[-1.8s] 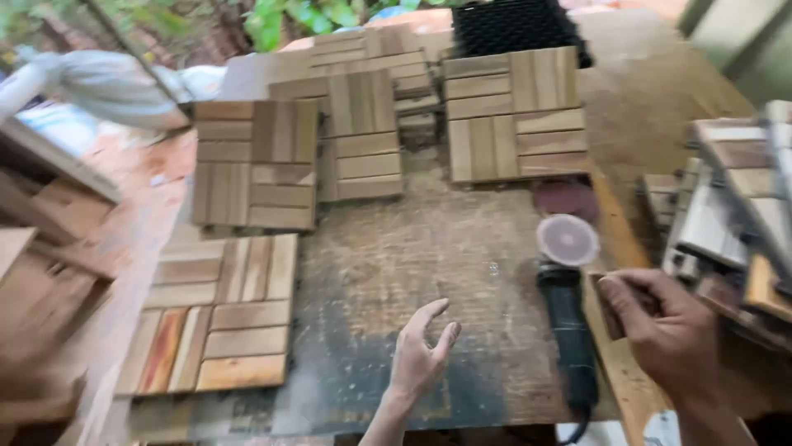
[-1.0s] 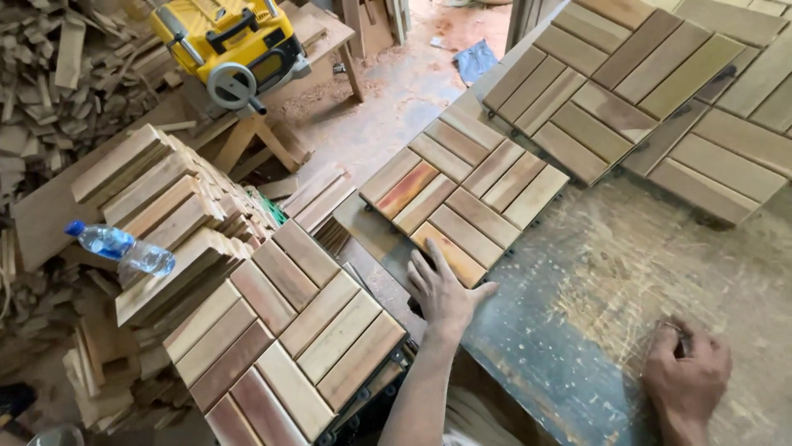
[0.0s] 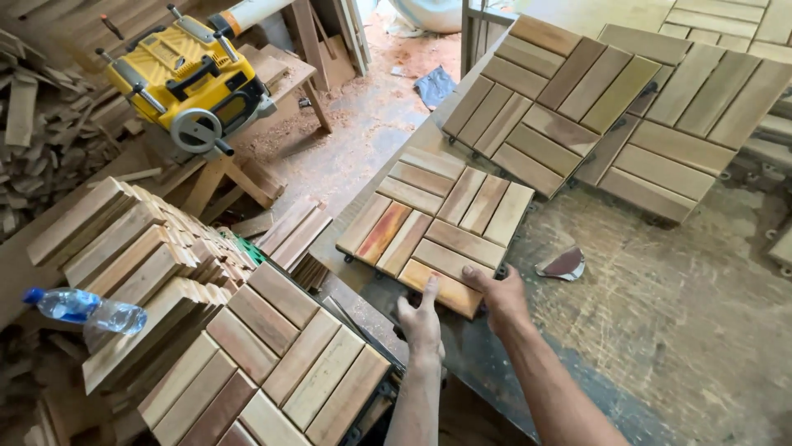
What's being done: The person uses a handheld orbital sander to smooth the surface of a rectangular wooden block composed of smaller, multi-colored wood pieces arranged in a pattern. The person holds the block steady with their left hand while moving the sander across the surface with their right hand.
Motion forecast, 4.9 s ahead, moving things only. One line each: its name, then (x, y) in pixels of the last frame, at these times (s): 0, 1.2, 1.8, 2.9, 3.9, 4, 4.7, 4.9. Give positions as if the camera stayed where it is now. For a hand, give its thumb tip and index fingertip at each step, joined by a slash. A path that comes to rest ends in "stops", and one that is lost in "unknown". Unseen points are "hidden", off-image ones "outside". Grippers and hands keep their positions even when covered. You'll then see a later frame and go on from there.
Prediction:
wooden deck tile with red-streaked slat: (434, 219) (666, 337) (664, 358) stops
left hand: (431, 283)/(411, 293) (604, 386)/(613, 383) outside outside/(789, 401) outside (779, 401)/outside (622, 360)/(588, 298) (627, 372)/(596, 305)
right hand: (466, 268)/(493, 264) outside/(771, 439) outside outside outside outside outside outside

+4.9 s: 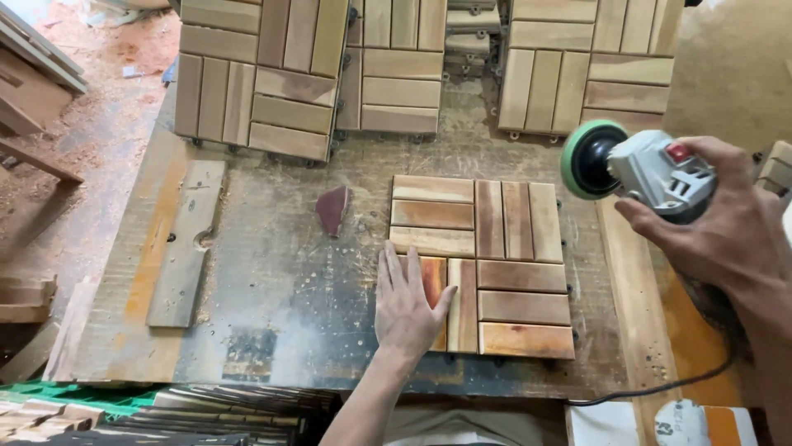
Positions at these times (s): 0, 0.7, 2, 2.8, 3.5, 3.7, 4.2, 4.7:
handheld electric sander with green pad: (683, 204) (530, 195) (454, 198) (528, 192) (444, 203) (435, 221) (551, 225) (470, 247)
left hand: (457, 287)/(410, 245) (417, 221)/(399, 196) (398, 222)/(375, 199) (406, 223)/(396, 200) (435, 279)/(386, 237) (442, 300)/(379, 245) (446, 304)/(393, 245) (444, 308)/(380, 248)
right hand: (627, 215)/(689, 141) (494, 186)/(530, 161) (419, 197)/(449, 169) (493, 180)/(531, 162) (412, 207)/(443, 177) (401, 227)/(431, 192) (513, 212)/(555, 194) (440, 248)/(466, 213)

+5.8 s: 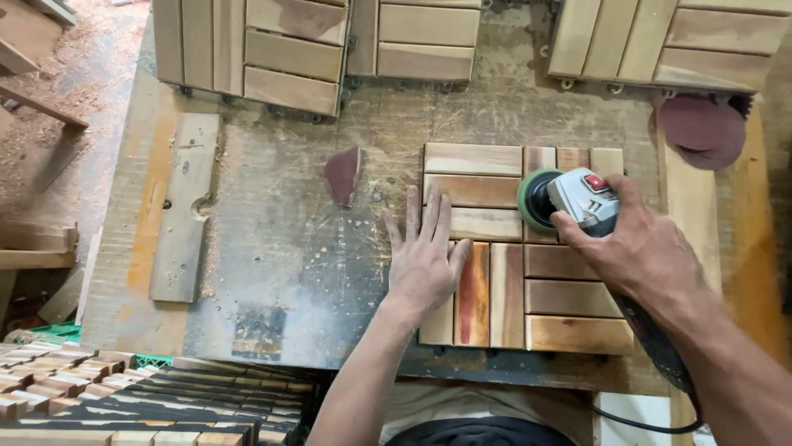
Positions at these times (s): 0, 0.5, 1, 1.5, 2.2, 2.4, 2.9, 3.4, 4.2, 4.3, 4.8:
handheld electric sander with green pad: (599, 223) (622, 185) (599, 178) (614, 214) (584, 188) (578, 208) (658, 190) (650, 184) (642, 216) (648, 241) (646, 173)
left hand: (469, 241)/(446, 194) (497, 220)/(462, 167) (492, 218)/(462, 167) (489, 214)/(462, 166) (481, 209)/(463, 170) (478, 208)/(454, 167) (503, 221)/(472, 166) (519, 213)/(496, 155) (514, 202)/(496, 154) stops
right hand: (561, 217)/(609, 181) (585, 169)/(637, 150) (563, 165)/(609, 136) (579, 203)/(624, 172) (550, 180)/(595, 150) (541, 206)/(585, 167) (622, 174)/(676, 150) (616, 167)/(667, 143) (605, 210)/(642, 169) (607, 235)/(639, 191) (610, 164)/(643, 114)

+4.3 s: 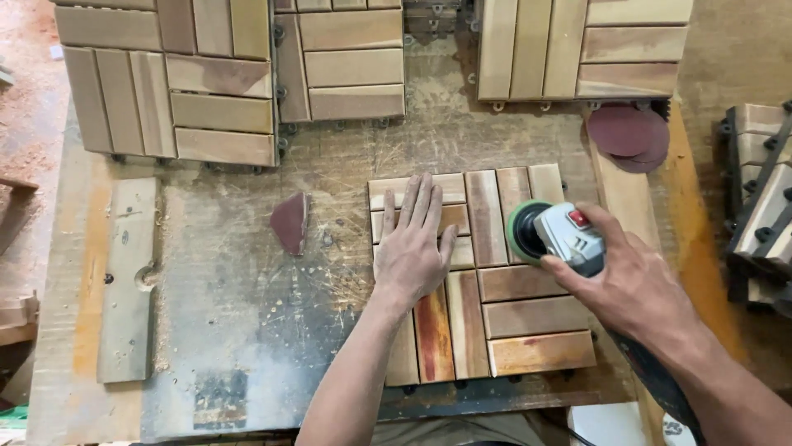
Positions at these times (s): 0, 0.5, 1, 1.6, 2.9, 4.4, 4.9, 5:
handheld electric sander with green pad: (587, 260) (577, 192) (557, 189) (555, 181) (582, 277) (558, 230) (599, 315) (579, 320)
left hand: (457, 229)/(439, 186) (457, 229)/(438, 186) (456, 228)/(440, 190) (456, 228)/(439, 191) (454, 228)/(437, 188) (423, 215)/(417, 187) (360, 263)/(341, 228) (370, 260)/(355, 226)
right hand: (547, 259)/(573, 210) (541, 188)/(566, 135) (525, 194)/(549, 143) (519, 182)/(549, 130) (547, 273)/(568, 215) (520, 238)/(544, 181) (560, 308)/(589, 249) (543, 316)/(566, 254)

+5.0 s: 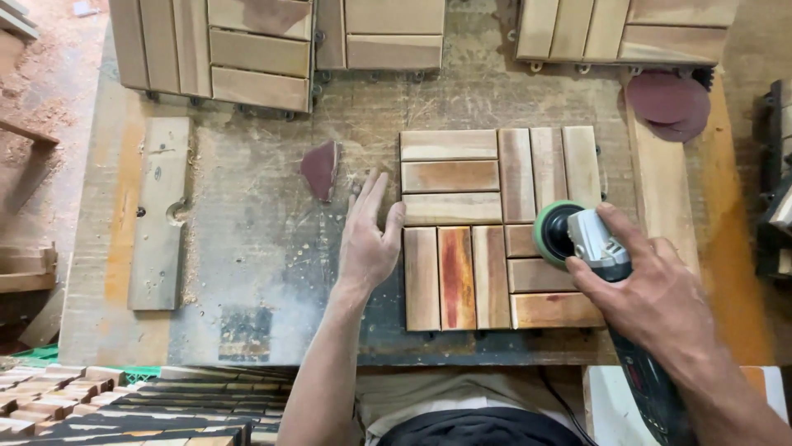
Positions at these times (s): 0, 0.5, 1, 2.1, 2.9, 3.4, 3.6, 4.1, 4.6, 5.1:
handheld electric sander with green pad: (610, 268) (503, 269) (475, 317) (606, 285) (470, 242) (522, 344) (530, 267) (620, 331) (602, 348) (612, 352)
left hand: (399, 205)/(385, 173) (407, 182)/(410, 154) (398, 181)/(402, 155) (403, 184)/(401, 158) (366, 171)/(385, 151) (382, 174)/(394, 155) (389, 177)/(397, 158) (406, 186)/(407, 163) (422, 194)/(411, 161) (423, 194)/(412, 163)
right hand: (574, 262)/(600, 204) (471, 279)/(482, 207) (441, 342)/(438, 265) (559, 298)/(620, 260) (436, 268)/(477, 194) (492, 370)/(527, 304) (501, 292)/(541, 242) (579, 338)/(637, 295) (562, 358)/(623, 312) (569, 353)/(632, 320)

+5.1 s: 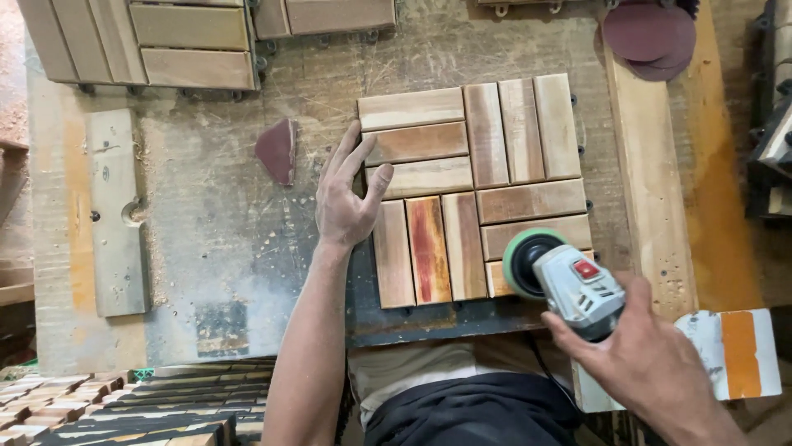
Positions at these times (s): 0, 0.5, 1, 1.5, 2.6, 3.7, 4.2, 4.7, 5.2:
handheld electric sander with green pad: (595, 316) (652, 293) (641, 328) (585, 305) (631, 224) (553, 223) (554, 285) (629, 258) (598, 163)
left hand: (386, 168)/(374, 135) (403, 179)/(374, 129) (475, 187)/(442, 124) (466, 181)/(448, 128) (455, 176)/(443, 135) (440, 167)/(428, 127) (434, 163)/(425, 125) (437, 167)/(429, 133) (412, 186)/(395, 152)
right hand: (550, 321)/(617, 280) (605, 293)/(684, 275) (594, 327)/(670, 294) (547, 312)/(604, 268) (587, 217)/(660, 206) (513, 222)/(577, 190) (514, 293)/(570, 250) (581, 252)/(651, 236) (552, 154)/(631, 141)

